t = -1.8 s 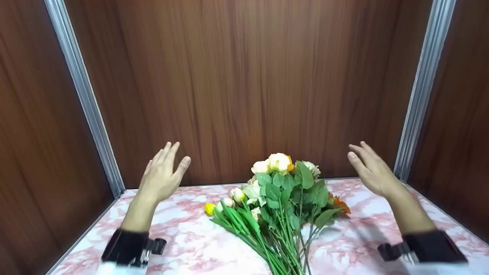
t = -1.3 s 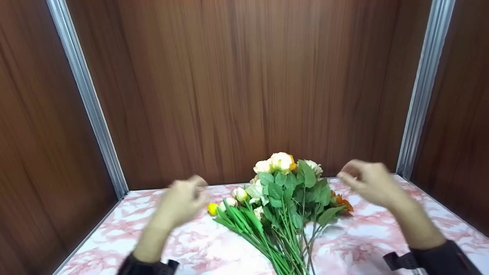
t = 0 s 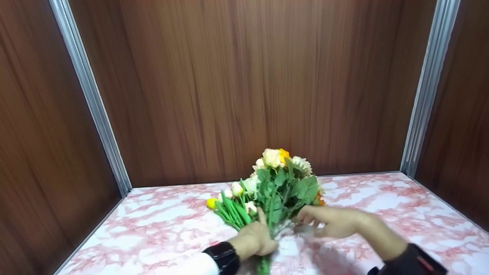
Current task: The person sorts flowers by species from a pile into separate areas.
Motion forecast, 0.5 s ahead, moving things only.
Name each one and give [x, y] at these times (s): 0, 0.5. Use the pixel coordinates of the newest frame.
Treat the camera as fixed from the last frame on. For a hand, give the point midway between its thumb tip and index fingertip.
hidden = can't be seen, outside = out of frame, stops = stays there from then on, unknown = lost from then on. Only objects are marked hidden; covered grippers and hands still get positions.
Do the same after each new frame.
mixed bunch of flowers: [271, 200] [210, 199]
orange sunflower: [313, 204] [244, 210]
yellow rose: [283, 163] [225, 162]
white rose: [253, 191] [194, 191]
left hand: [270, 223] [200, 222]
right hand: [307, 227] [329, 208]

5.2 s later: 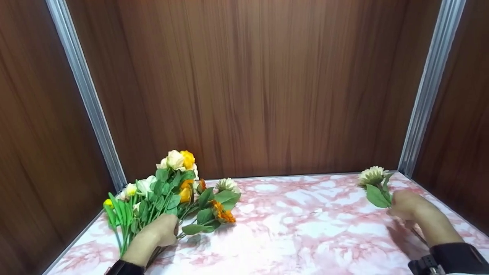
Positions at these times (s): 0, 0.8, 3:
orange sunflower: [204, 224] [225, 189] hidden
left hand: [178, 235] [211, 207] unknown

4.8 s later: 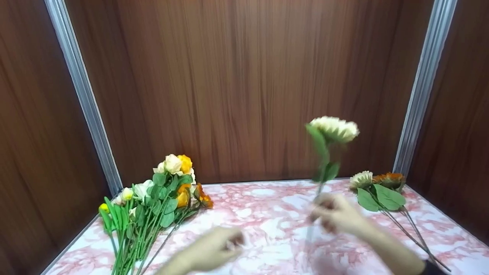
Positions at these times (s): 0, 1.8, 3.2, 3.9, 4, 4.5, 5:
cream sunflower: [325, 168] [385, 180] [390, 186] stops
orange sunflower: [188, 211] [215, 174] [330, 143] [389, 166] [389, 167] [379, 179] [374, 186]
left hand: [248, 245] [214, 222] [233, 229] [164, 228] stops
right hand: [314, 209] [360, 197] [328, 203] [410, 206] [410, 206] [414, 222] [416, 226]

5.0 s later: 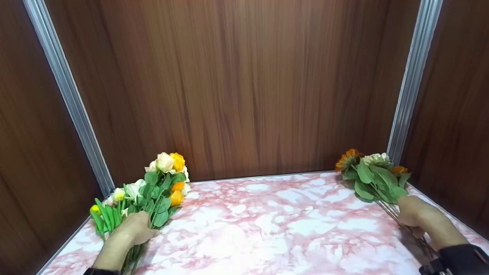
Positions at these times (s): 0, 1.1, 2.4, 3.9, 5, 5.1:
yellow rose: [173, 172] [172, 174] [246, 179] [307, 195] [316, 195] [316, 195]
cream rose: hidden hidden [165, 179] [164, 179] [155, 182] [154, 176]
left hand: [158, 230] [157, 235] [281, 267] [147, 224] [151, 227] [163, 218]
right hand: [408, 216] [399, 209] outside [346, 236] [344, 226] [339, 223]

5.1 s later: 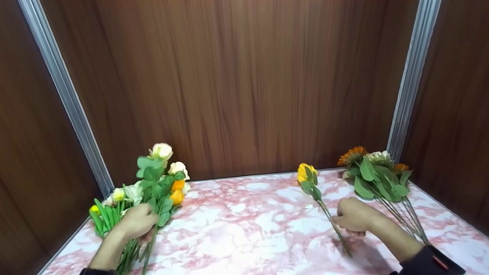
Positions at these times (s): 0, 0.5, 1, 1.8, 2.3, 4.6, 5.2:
cream rose: [153, 176] [246, 196] [241, 194] [304, 204] stops
cream rose: [170, 183] [170, 183] [170, 183] [170, 183] [167, 186] [312, 181] [309, 193]
left hand: [163, 218] [268, 256] [272, 259] [184, 205] [157, 232] [147, 223] [145, 227]
right hand: [339, 221] [283, 271] [290, 274] [334, 234] [333, 239] [332, 211] [332, 220]

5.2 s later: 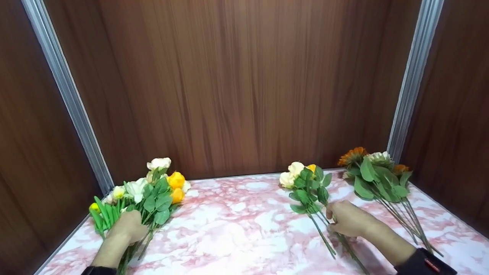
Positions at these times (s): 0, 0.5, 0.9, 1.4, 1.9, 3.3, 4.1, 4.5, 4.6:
cream rose: [152, 185] [161, 157] [266, 169] [294, 195] [309, 180] [321, 191] stops
white rose: [136, 196] [136, 196] [136, 196] [136, 196] [136, 196] [145, 181] [252, 201] [289, 177] [299, 177]
left hand: [145, 225] [172, 204] [252, 246] outside [154, 213] [171, 209] [279, 263] [242, 233] [227, 224]
right hand: [332, 220] [325, 221] [285, 250] [285, 258] [322, 211] [322, 226] outside [315, 223] [324, 219]

